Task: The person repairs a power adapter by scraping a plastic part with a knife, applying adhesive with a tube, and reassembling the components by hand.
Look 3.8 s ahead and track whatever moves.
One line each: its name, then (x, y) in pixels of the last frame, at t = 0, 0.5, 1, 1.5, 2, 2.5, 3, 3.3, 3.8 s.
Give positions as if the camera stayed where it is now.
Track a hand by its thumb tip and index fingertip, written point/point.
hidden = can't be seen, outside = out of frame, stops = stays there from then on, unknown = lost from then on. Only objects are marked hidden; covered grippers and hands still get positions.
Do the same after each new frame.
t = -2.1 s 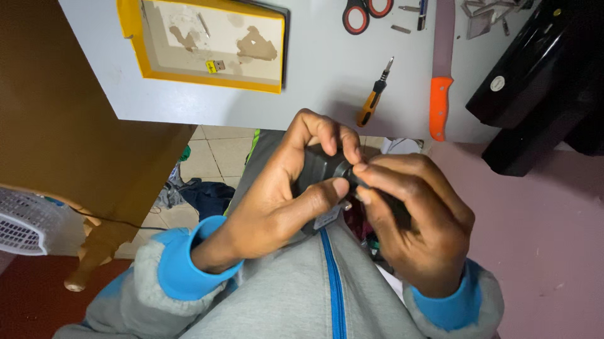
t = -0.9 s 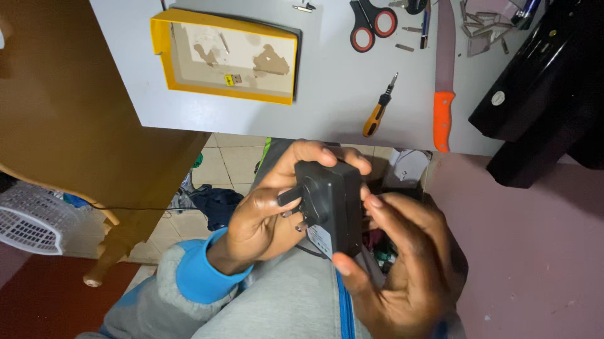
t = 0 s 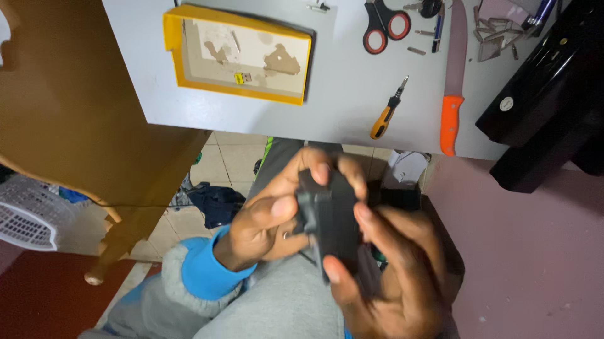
black power adapter: (330, 218) (343, 221) (348, 221) (360, 210) (368, 207) (385, 195) (378, 192) (376, 189) (368, 190)
small black plastic prong: (302, 208) (304, 221) (308, 220) (317, 212) (324, 207) (317, 202) hidden hidden hidden
metal plug pin: (310, 234) (315, 242) (320, 250) (327, 238) (333, 233) (349, 224) (366, 232) (353, 222) (344, 206)
left hand: (289, 203)/(324, 180) (279, 238)/(345, 177) (284, 220)/(355, 172) (315, 227)/(305, 206) (323, 221)/(312, 210) (314, 219)/(300, 210) (325, 229)/(334, 216) (346, 229)/(334, 208) (340, 216)/(330, 203)
right hand: (323, 255)/(362, 215) (321, 245)/(377, 199) (337, 239)/(391, 199) (345, 233)/(398, 200) (350, 231)/(407, 209) (365, 228)/(423, 193) (354, 220)/(388, 176) (353, 221)/(386, 167) (343, 215)/(386, 165)

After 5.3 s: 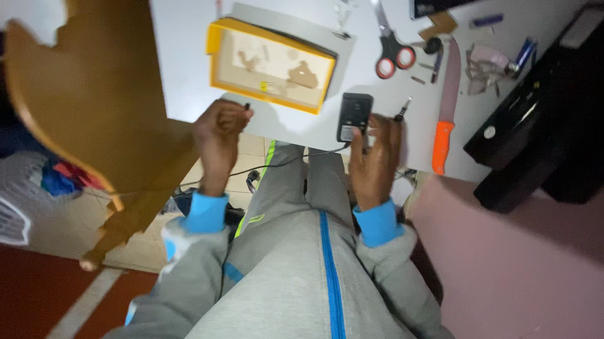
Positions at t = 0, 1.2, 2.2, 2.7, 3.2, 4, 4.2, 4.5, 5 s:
black power adapter: (355, 117) (331, 113) stops
white glue tube: hidden hidden hidden hidden hidden hidden outside (0, 75) (222, 142)
black cloth: hidden outside (4, 82) stops
left hand: (248, 117)/(244, 114) (38, 42)/outside outside unknown
right hand: (356, 131)/(368, 118) (66, 122)/(53, 105) (70, 93)/(69, 84) (79, 82)/(82, 75) (74, 82)/(78, 74) (67, 78)/(66, 68) (62, 76)/(62, 67) (47, 81)/(38, 56) (260, 144)/(260, 133)

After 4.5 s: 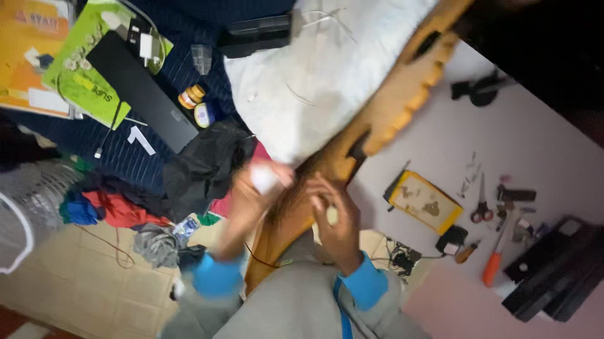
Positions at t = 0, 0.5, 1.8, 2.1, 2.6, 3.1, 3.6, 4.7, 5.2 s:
white glue tube: (263, 178) (420, 273) (545, 316) (554, 328) (523, 314) (514, 319) (510, 310) (513, 309) (503, 297)
small white tube cap: hidden hidden (534, 308) (552, 313) (521, 304) (514, 308) (520, 304) (507, 285) (496, 274)
left hand: (280, 174)/(281, 168) (442, 275)/(440, 269) (547, 322)/(551, 313) (571, 330)/(569, 325) (541, 320)/(536, 313) (534, 323)/(530, 317) (527, 308)/(523, 304) (511, 282)/(504, 279) (500, 286)/(500, 270)
right hand: (314, 199)/(315, 180) (446, 281)/(444, 271) (540, 319)/(536, 309) (544, 333)/(528, 309) (509, 314)/(510, 305) (499, 321)/(492, 299) (500, 308)/(497, 295) (509, 308)/(512, 296) (502, 300)/(494, 287)

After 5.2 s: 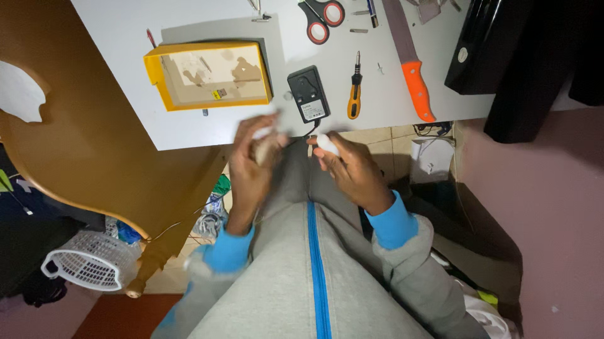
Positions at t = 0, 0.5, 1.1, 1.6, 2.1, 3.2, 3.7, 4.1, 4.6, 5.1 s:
metal plug pin: (310, 149) hidden hidden (308, 149) (297, 164) hidden hidden hidden hidden hidden
white glue tube: (327, 144) (318, 154) (330, 170) (283, 157) (263, 178) outside outside outside (174, 296) (188, 286)
small white tube cap: (264, 130) (310, 151) hidden hidden hidden hidden hidden hidden hidden hidden
tiny pin with pale plastic piece: (380, 68) (380, 68) (380, 68) (380, 68) hidden outside outside hidden hidden hidden
left hand: (287, 139)/(279, 118) (324, 159)/(325, 147) (334, 180)/(338, 161) (302, 156)/(301, 148) (280, 182)/(279, 166) outside outside outside (199, 318)/(201, 286) (214, 308)/(211, 278)
right hand: (317, 152)/(310, 140) (317, 162)/(314, 148) (322, 171)/(318, 154) (380, 73)/(388, 60) (361, 138)/(356, 129) outside outside outside outside (251, 315)/(243, 314)

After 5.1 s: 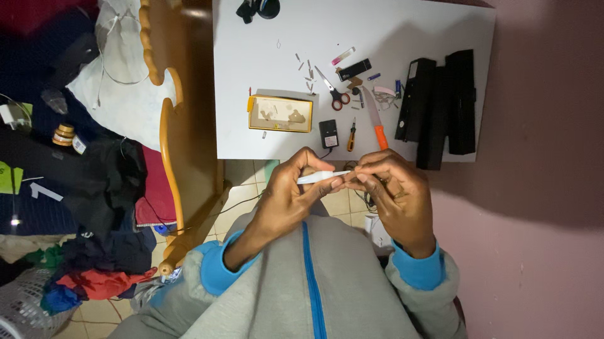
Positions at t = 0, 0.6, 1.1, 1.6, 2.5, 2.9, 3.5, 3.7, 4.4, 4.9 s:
white glue tube: (318, 176) (319, 178) (320, 179) (322, 184) (396, 178) (405, 179) (409, 180) (410, 181) (418, 186) (424, 189)
tiny pin with pale plastic piece: hidden hidden hidden (360, 181) (447, 193) (460, 197) (463, 197) (464, 199) (470, 204) (479, 209)
left hand: (337, 180)/(330, 173) (339, 182)/(331, 176) (339, 184)/(332, 178) (345, 188)/(339, 180) (410, 195)/(405, 177) (416, 194)/(412, 178) (418, 196)/(413, 179) (419, 197)/(415, 180) (427, 201)/(423, 184) (432, 203)/(428, 186)
right hand: (360, 174)/(356, 174) (360, 178)/(356, 180) (361, 181)/(357, 182) (363, 186)/(359, 178) (439, 197)/(443, 189) (450, 200)/(454, 194) (452, 201)/(455, 195) (453, 201)/(454, 194) (460, 205)/(463, 200) (467, 212)/(471, 206)

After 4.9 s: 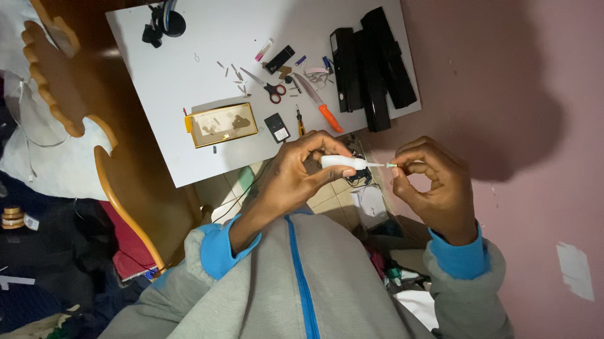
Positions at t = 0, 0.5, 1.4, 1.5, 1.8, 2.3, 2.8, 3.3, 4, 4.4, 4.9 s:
white glue tube: (343, 162) (345, 163) (345, 160) (345, 161) (348, 162) (346, 164) (311, 156) (222, 158) (228, 154) stops
tiny pin with pale plastic piece: (390, 166) (393, 167) (406, 163) (405, 165) (403, 174) (401, 177) (367, 156) hidden hidden hidden hidden
left hand: (352, 173)/(348, 158) (354, 175)/(349, 160) (352, 170)/(347, 156) (353, 170)/(348, 157) (354, 174)/(349, 159) (352, 175)/(346, 162) (313, 167)/(308, 152) (228, 160)/(223, 155) (233, 155)/(228, 147) stops
right hand: (395, 171)/(395, 164) (397, 170)/(398, 166) (410, 170)/(412, 164) (409, 171)/(410, 165) (411, 182)/(408, 176) (411, 181)/(406, 181) (375, 162)/(370, 160) (296, 137)/(299, 136) (300, 132)/(301, 129) (339, 139)/(338, 142) (341, 155)/(340, 156)

